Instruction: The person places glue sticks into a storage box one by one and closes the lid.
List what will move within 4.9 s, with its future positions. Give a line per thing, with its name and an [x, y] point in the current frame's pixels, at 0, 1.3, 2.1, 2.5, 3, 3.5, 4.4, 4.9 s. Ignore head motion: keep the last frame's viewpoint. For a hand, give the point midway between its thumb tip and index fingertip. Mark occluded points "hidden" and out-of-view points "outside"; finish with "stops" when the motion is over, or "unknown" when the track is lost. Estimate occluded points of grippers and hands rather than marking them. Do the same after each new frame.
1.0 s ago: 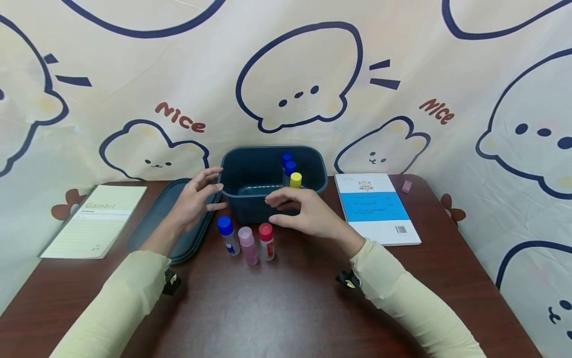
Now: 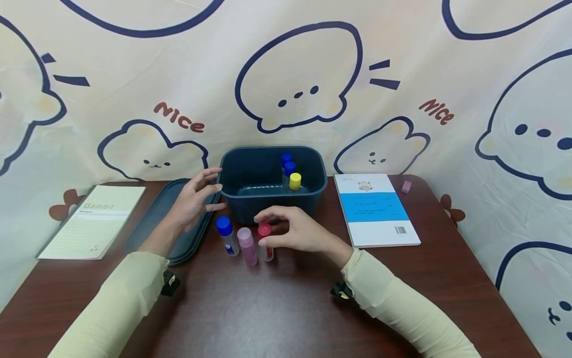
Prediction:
red-capped glue stick: [265, 243] [269, 229] [265, 201] [262, 191] [265, 176] [261, 169] [255, 172] [253, 173]
right hand: [253, 230] [260, 219] [264, 187] [267, 178] [271, 164] [262, 158] [250, 159] [243, 159]

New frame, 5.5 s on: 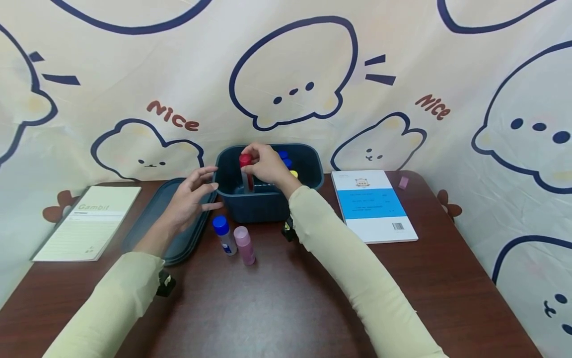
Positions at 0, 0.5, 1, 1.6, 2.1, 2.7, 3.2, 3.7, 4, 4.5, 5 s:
right hand: [236, 161] [235, 167] [238, 168] [237, 164] [233, 163] [232, 161] [232, 169] [228, 181] [229, 194] [231, 214] [230, 229]

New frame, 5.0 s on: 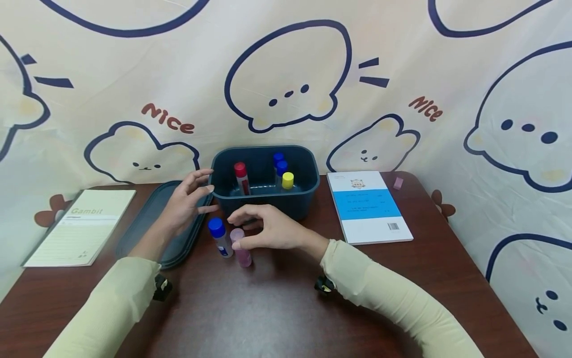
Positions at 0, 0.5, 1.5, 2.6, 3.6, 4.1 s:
pink glue stick: [241, 249] [241, 248] [242, 246] [246, 205] [251, 171] [248, 173]
right hand: [227, 231] [229, 235] [229, 234] [243, 189] [258, 157] [248, 158]

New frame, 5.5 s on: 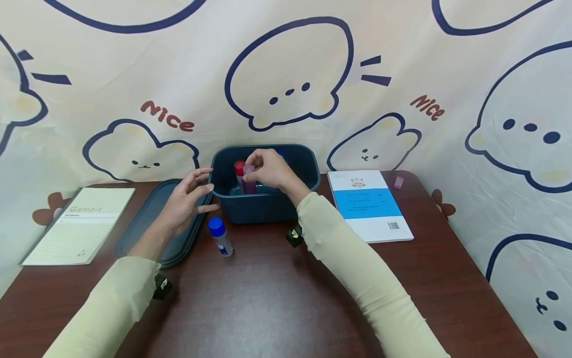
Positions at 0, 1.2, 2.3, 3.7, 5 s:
left hand: [207, 177] [207, 176] [196, 175] [195, 195] [212, 223]
right hand: [239, 172] [238, 174] [240, 162] [297, 153] [308, 158]

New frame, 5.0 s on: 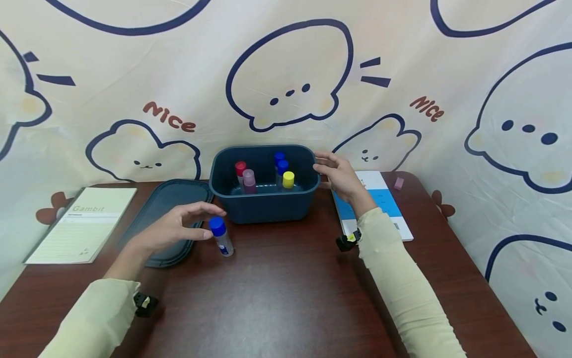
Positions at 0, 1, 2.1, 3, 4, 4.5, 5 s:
blue-capped glue stick: [222, 237] [219, 231] [220, 207] [221, 176] [240, 179] [252, 181] [263, 183]
left hand: [212, 222] [211, 218] [194, 192] [195, 165] [232, 167] [248, 172] [260, 179]

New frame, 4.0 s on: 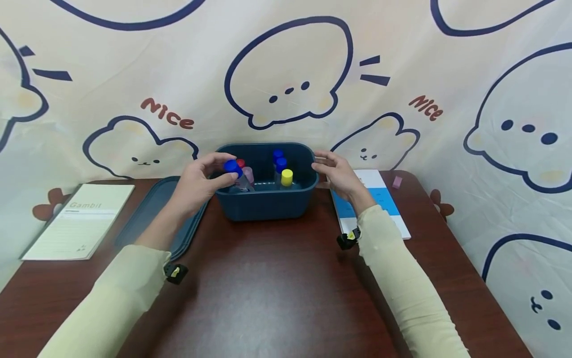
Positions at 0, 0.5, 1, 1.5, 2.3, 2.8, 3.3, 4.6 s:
blue-capped glue stick: [239, 177] [251, 178] [262, 181] [268, 182] stops
left hand: [231, 165] [247, 170] [258, 177] [265, 178] [268, 182] [265, 179] [257, 173] [192, 167]

